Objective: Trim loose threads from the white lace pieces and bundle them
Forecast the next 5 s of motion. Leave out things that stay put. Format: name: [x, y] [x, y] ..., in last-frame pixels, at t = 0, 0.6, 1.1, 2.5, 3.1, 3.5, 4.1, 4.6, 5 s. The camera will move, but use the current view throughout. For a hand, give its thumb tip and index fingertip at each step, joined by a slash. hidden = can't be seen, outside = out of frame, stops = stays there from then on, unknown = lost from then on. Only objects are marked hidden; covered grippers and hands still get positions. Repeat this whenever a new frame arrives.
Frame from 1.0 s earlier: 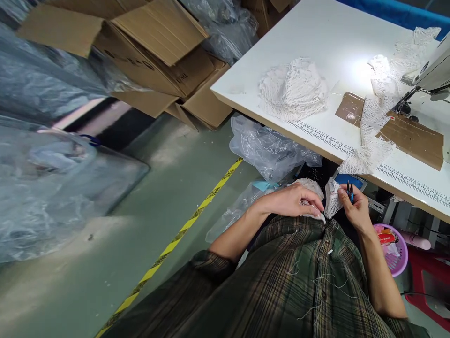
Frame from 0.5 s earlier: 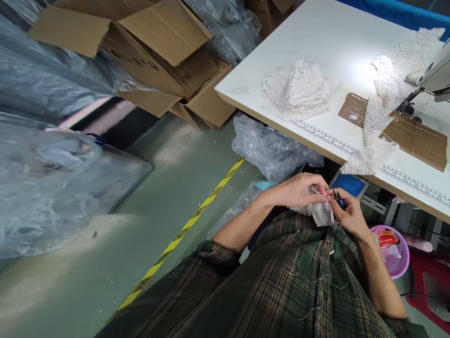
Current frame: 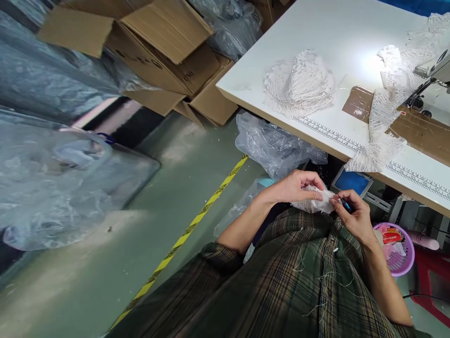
blue thread snips: [345, 204] [348, 203] [347, 198] [342, 197] [350, 205] [358, 203] [370, 200] [380, 197] [369, 197]
chain of linked white lace pieces: [389, 99] [389, 99] [389, 99] [391, 105] [389, 107] [385, 106] [387, 105] [381, 111] [378, 108]
small bundle of white lace pieces: [307, 204] [305, 202] [306, 201] [308, 185] [306, 202] stops
white lace piece: hidden hidden hidden [324, 186] [327, 201] [327, 197] [324, 194] [327, 206] [328, 207]
left hand: [325, 200]/[321, 192] [325, 193]/[316, 187] [321, 187]/[318, 173] [320, 205]/[320, 210] [339, 195]/[335, 194] [335, 189]/[332, 191] [334, 186]/[329, 188] [343, 190]/[336, 201] [340, 208]/[331, 218]
right hand: [330, 201]/[332, 203] [331, 198]/[336, 202] [332, 195]/[332, 195] [328, 194]/[326, 197] [338, 199]/[334, 204] [341, 180]/[336, 194] [339, 184]/[336, 199] [369, 187]/[360, 190] [358, 188]/[354, 196]

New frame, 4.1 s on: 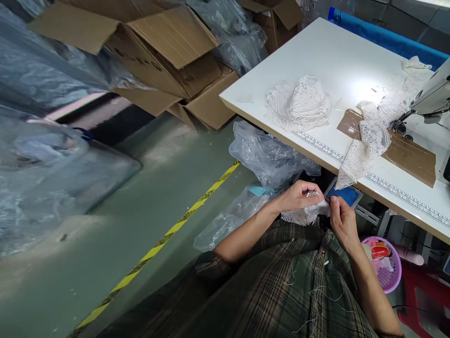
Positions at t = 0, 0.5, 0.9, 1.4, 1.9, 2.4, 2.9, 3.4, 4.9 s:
blue thread snips: [360, 214] [369, 211] [359, 211] [350, 219] [341, 210] [344, 209] [347, 208] [350, 206] [334, 212]
small bundle of white lace pieces: [297, 215] [297, 215] [297, 215] [309, 206] [299, 216] [299, 216] [299, 216] [302, 211] [297, 216]
white lace piece: [316, 207] [319, 219] [320, 220] [328, 212] [324, 216] [317, 206] [317, 208] [330, 208] [315, 211]
left hand: [327, 199]/[322, 201] [335, 203]/[327, 214] [331, 221]/[323, 231] [328, 207]/[326, 200] [333, 205]/[329, 206] [332, 204]/[328, 205] [333, 207]/[327, 207] [313, 205]/[313, 195] [317, 208]/[319, 199]
right hand: [331, 198]/[328, 211] [359, 201]/[351, 204] [349, 202]/[345, 209] [338, 210]/[335, 211] [343, 206]/[332, 212] [338, 198]/[333, 210] [333, 201]/[329, 209] [341, 204]/[338, 210] [322, 210]/[321, 202]

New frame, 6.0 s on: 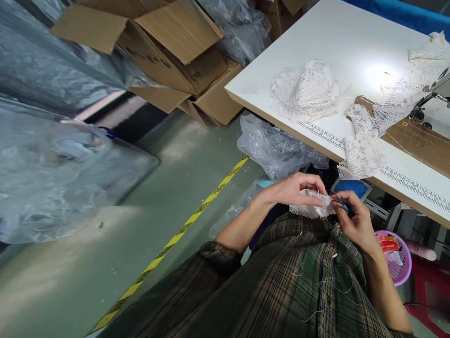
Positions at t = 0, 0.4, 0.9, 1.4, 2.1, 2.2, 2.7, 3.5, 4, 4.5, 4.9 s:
blue thread snips: [342, 205] [343, 206] [341, 208] [343, 205] [341, 207] [337, 208] [370, 197] [370, 181] [344, 220] [343, 195] [344, 197]
small bundle of white lace pieces: [305, 207] [306, 208] [306, 209] [305, 208] [306, 207] [309, 204] [312, 201] stops
white lace piece: hidden hidden hidden hidden hidden hidden [362, 157] [339, 172] [325, 209] [327, 201] [327, 201]
left hand: [325, 206]/[325, 198] [324, 208]/[321, 202] [326, 204]/[327, 203] [324, 199]/[312, 195] [317, 194]/[319, 181] [315, 193]/[318, 181] [356, 179]/[339, 182] [324, 183]/[322, 191] [333, 199]/[335, 202] [339, 195]/[337, 192] [339, 193]/[336, 194]
right hand: [333, 204]/[329, 202] [334, 206]/[331, 206] [338, 212]/[330, 207] [331, 204]/[332, 201] [328, 204]/[328, 206] [323, 205]/[325, 209] [362, 186]/[350, 195] [354, 176]/[352, 185] [325, 215]/[323, 219] [348, 190]/[338, 204] [340, 186]/[338, 201]

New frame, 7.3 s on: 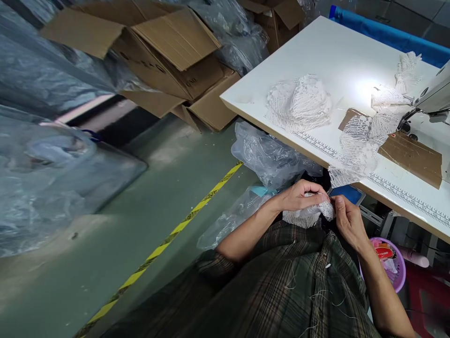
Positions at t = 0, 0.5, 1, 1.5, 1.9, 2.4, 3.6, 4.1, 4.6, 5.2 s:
blue thread snips: hidden [341, 199] [340, 207] [338, 212] [352, 204] [326, 197] [331, 213] stops
small bundle of white lace pieces: [302, 216] [302, 217] [301, 218] [302, 219] [305, 212] [307, 212] [301, 207] [307, 77] [301, 90] [306, 99]
white lace piece: [321, 209] [322, 214] [323, 216] [321, 215] [333, 211] [314, 207] hidden hidden hidden hidden
left hand: [330, 200]/[328, 205] [330, 206]/[324, 211] [329, 207]/[329, 211] [330, 206]/[327, 211] [310, 211]/[320, 198] [310, 210]/[321, 185] [303, 206]/[292, 202] [315, 48]/[307, 55] [297, 83]/[288, 79] [328, 71]/[327, 75]
right hand: [336, 197]/[332, 213] [333, 199]/[327, 200] [342, 202]/[330, 212] [325, 208]/[327, 212] [341, 201]/[338, 204] [321, 200]/[312, 204] [324, 208]/[321, 211] [326, 204]/[321, 206] stops

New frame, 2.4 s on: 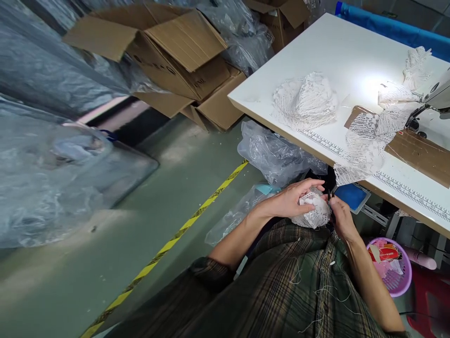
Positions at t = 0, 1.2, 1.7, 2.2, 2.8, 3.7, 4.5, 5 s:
blue thread snips: [330, 195] [335, 211] [335, 211] [336, 211] [334, 209] [342, 180] hidden hidden
small bundle of white lace pieces: [311, 209] [305, 205] [313, 75] [306, 88] [311, 97] [311, 89] stops
left hand: [315, 208]/[326, 183] [307, 204]/[296, 199] [322, 44]/[314, 52] [302, 81]/[294, 77] [335, 68]/[333, 72] [298, 118]/[293, 123] [370, 251]/[376, 223] [380, 243]/[381, 243]
right hand: [326, 198]/[316, 202] [328, 206]/[325, 210] [330, 203]/[325, 205] [330, 203]/[327, 205] [329, 204]/[325, 205] [325, 182]/[319, 179] [335, 194]/[338, 199] [340, 200]/[343, 198]

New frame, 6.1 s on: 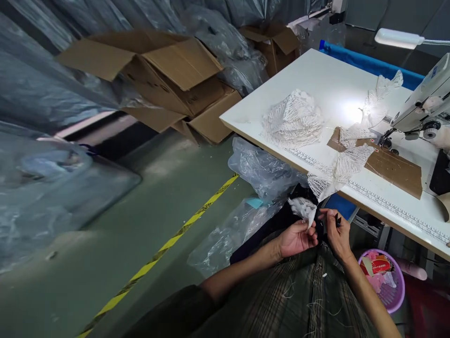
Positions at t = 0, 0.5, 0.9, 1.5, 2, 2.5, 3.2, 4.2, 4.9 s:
blue thread snips: [337, 221] [334, 221] [333, 230] hidden hidden [330, 214] [334, 234] hidden hidden
chain of linked white lace pieces: [355, 150] [355, 151] [355, 151] [355, 151] [355, 151] [355, 151] [356, 163] [367, 138] [367, 138]
white lace piece: [304, 209] [313, 217] [311, 231] [308, 220] [306, 219] [295, 216] hidden hidden hidden
white lace piece: hidden hidden hidden hidden hidden hidden [322, 206] [313, 225] [311, 228]
left hand: [315, 221]/[312, 227] [314, 234]/[309, 244] [327, 221]/[325, 222] [317, 214]/[318, 214] [315, 214]/[313, 217] [313, 210]/[313, 198] [321, 238]/[319, 224] [320, 222]/[318, 222] [318, 222]/[316, 226]
right hand: [329, 210]/[318, 214] [318, 216]/[319, 220] [319, 226]/[316, 229] [319, 205]/[319, 219] [315, 210]/[318, 224] [334, 208]/[321, 215] [322, 227]/[319, 225] [322, 214]/[321, 230] [318, 218]/[316, 224]

